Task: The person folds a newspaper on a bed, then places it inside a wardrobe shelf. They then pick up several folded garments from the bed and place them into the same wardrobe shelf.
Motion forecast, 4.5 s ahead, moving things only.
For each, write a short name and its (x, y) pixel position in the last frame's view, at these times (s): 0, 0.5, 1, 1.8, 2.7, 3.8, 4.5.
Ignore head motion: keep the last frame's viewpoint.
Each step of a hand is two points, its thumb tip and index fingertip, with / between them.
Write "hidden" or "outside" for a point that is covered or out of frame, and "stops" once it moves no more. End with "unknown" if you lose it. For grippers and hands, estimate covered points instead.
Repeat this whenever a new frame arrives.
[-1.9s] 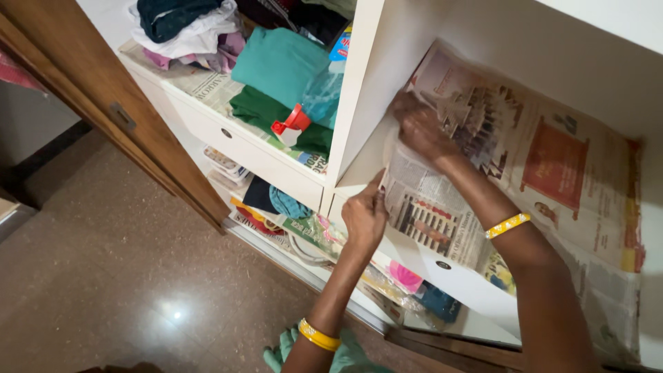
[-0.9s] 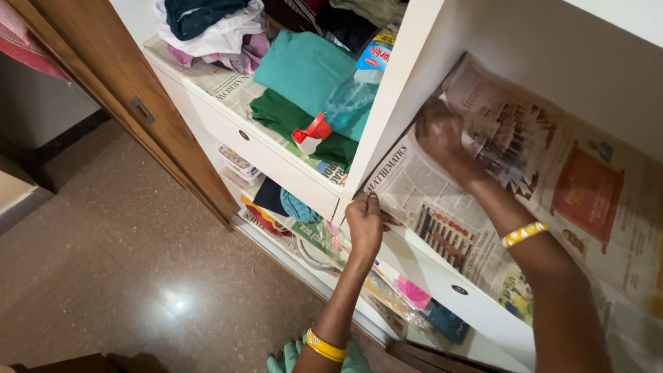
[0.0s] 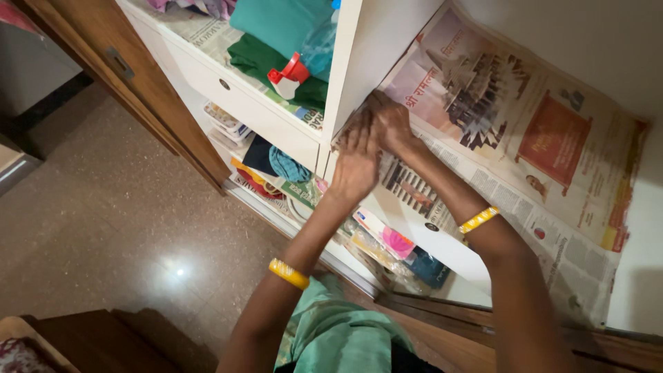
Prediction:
newspaper sheet with temple picture: (499, 161) (499, 155) (486, 144) (456, 138) (479, 142) (496, 155) (492, 159)
left hand: (377, 152)/(372, 120) (387, 151)/(384, 116) (393, 142)/(387, 107) (383, 145)/(381, 107) (391, 143)/(379, 108) (400, 153)/(403, 123) (397, 154)/(401, 125)
right hand: (370, 109)/(367, 100) (389, 77)/(399, 68) (407, 31)/(416, 21) (416, 32)/(421, 27) (377, 100)/(374, 84) (541, 204)/(562, 200) (553, 216)/(569, 219)

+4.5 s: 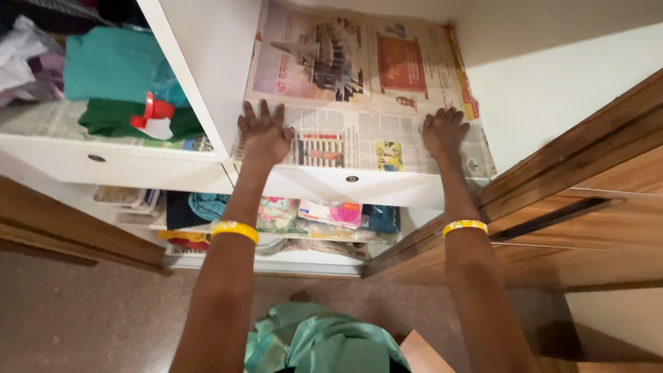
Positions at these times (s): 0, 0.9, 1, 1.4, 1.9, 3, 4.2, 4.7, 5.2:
newspaper sheet with temple picture: (363, 95) (362, 98) (362, 97) (361, 99) (345, 100) (323, 101) (324, 99) (336, 95) (330, 90)
left hand: (288, 129)/(278, 104) (345, 124)/(326, 98) (332, 124)/(312, 98) (300, 129)/(284, 103) (224, 136)/(213, 109) (210, 153)/(205, 142) (219, 137)/(204, 119) (246, 137)/(221, 114) (240, 123)/(222, 98)
right hand: (430, 115)/(442, 111) (428, 115)/(441, 111) (428, 116)/(441, 112) (425, 119)/(436, 116) (286, 136)/(283, 119) (231, 161)/(218, 143) (229, 139)/(222, 141) (225, 105)/(221, 91) (219, 79)/(223, 77)

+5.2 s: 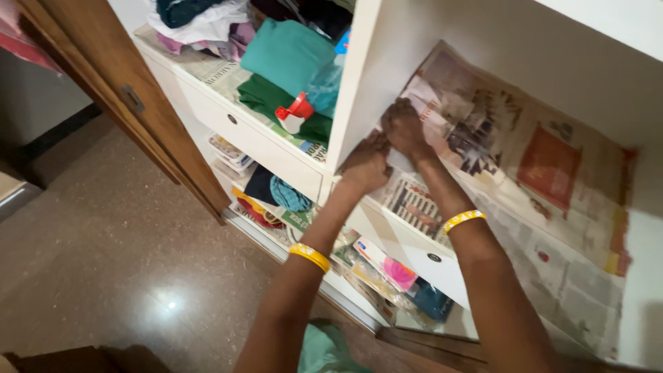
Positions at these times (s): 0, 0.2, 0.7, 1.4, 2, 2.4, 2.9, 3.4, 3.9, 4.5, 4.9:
newspaper sheet with temple picture: (495, 184) (501, 181) (502, 186) (490, 191) (494, 189) (498, 193) (495, 192) (490, 194) (483, 190) (497, 179) (488, 191)
left hand: (390, 170)/(386, 140) (396, 166)/(391, 136) (400, 177)/(394, 148) (414, 167)/(410, 134) (412, 166)/(409, 138) (411, 167)/(406, 138) (409, 168)/(405, 140) (405, 167)/(404, 140) (404, 167)/(404, 139) (395, 155)/(399, 138) (393, 156)/(397, 142)
right hand: (388, 118)/(392, 116) (403, 103)/(410, 93) (397, 114)/(403, 107) (420, 111)/(422, 105) (416, 95)/(419, 94) (416, 89)/(421, 88) (424, 82)/(428, 81) (420, 77)/(423, 75) (429, 93)/(438, 94) (418, 89)/(424, 89) (424, 144)/(428, 134)

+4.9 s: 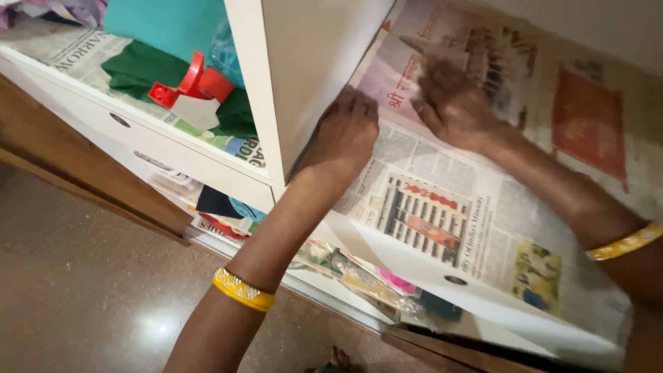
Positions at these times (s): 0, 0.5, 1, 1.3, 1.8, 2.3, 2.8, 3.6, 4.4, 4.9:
newspaper sheet with temple picture: (513, 155) (509, 160) (511, 161) (520, 169) (510, 173) stops
left hand: (367, 125)/(370, 100) (403, 177)/(385, 127) (394, 172)/(385, 130) (396, 176)/(390, 133) (407, 182)/(396, 135) (402, 181)/(393, 137) (396, 184)/(390, 146) (445, 318)/(464, 273) (369, 278)/(351, 223) outside/(204, 342)
right hand: (413, 96)/(417, 80) (393, 87)/(399, 77) (369, 81)/(377, 65) (403, 133)/(407, 106) (582, 179)/(596, 167) (515, 206)/(519, 200) (500, 293)/(510, 256) (561, 332)/(576, 303) (489, 322)/(501, 295) (252, 362)/(244, 335)

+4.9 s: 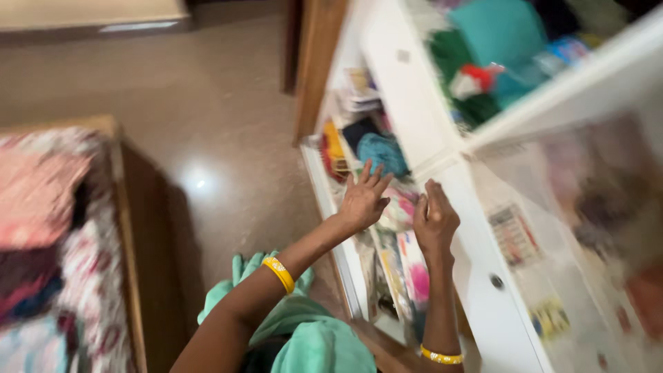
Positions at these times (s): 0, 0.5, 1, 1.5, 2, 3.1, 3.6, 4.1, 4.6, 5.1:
folded pink patterned garment: (31, 197) (31, 197) (31, 197) (31, 197) (31, 197) (7, 190) outside (86, 190) (212, 210) (357, 277)
left hand: (387, 203)/(390, 176) (199, 218)/(195, 209) (116, 265)/(118, 256) (97, 252)/(100, 245) (87, 238)/(92, 233) (34, 214)/(59, 208) (36, 224)/(35, 221) (70, 218)/(83, 195) (182, 221)/(193, 217) (324, 246)/(339, 245)
right hand: (425, 197)/(429, 184) (240, 238)/(247, 232) (161, 263)/(164, 257) (147, 233)/(149, 228) (111, 212)/(108, 208) (41, 205)/(20, 198) (32, 204)/(30, 201) (114, 169)/(108, 170) (217, 203)/(237, 174) (378, 296)/(404, 268)

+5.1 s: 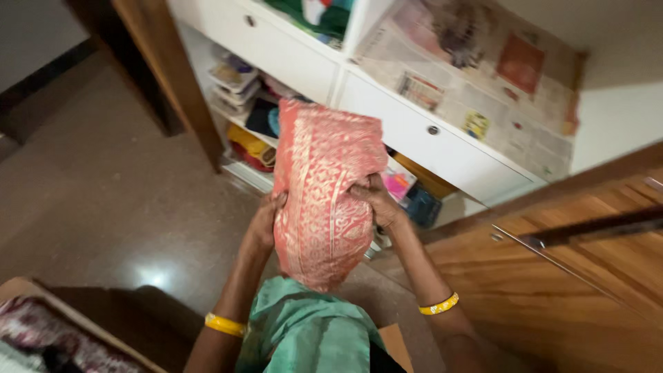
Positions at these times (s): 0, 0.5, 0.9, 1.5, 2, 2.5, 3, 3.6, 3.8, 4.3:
folded pink patterned garment: (326, 192) (456, 134) (538, 67) (508, 91) (509, 87) (507, 83) (518, 72) (533, 28) (527, 33) (520, 42)
left hand: (287, 195)/(298, 188) (415, 96)/(410, 81) (444, 87)/(459, 98) (471, 56)/(461, 50) (490, 58)/(471, 60) (490, 60)/(476, 56) (495, 49)/(486, 43) (502, 12)/(500, 5) (493, 17)/(488, 10) (488, 17)/(474, 6)
right hand: (350, 189)/(352, 161) (532, 125)/(532, 111) (586, 60)/(591, 46) (537, 112)/(537, 107) (576, 124)/(572, 124) (569, 93)/(560, 106) (580, 90)/(575, 88) (580, 48)/(577, 47) (579, 58)/(574, 52) (572, 56)/(575, 62)

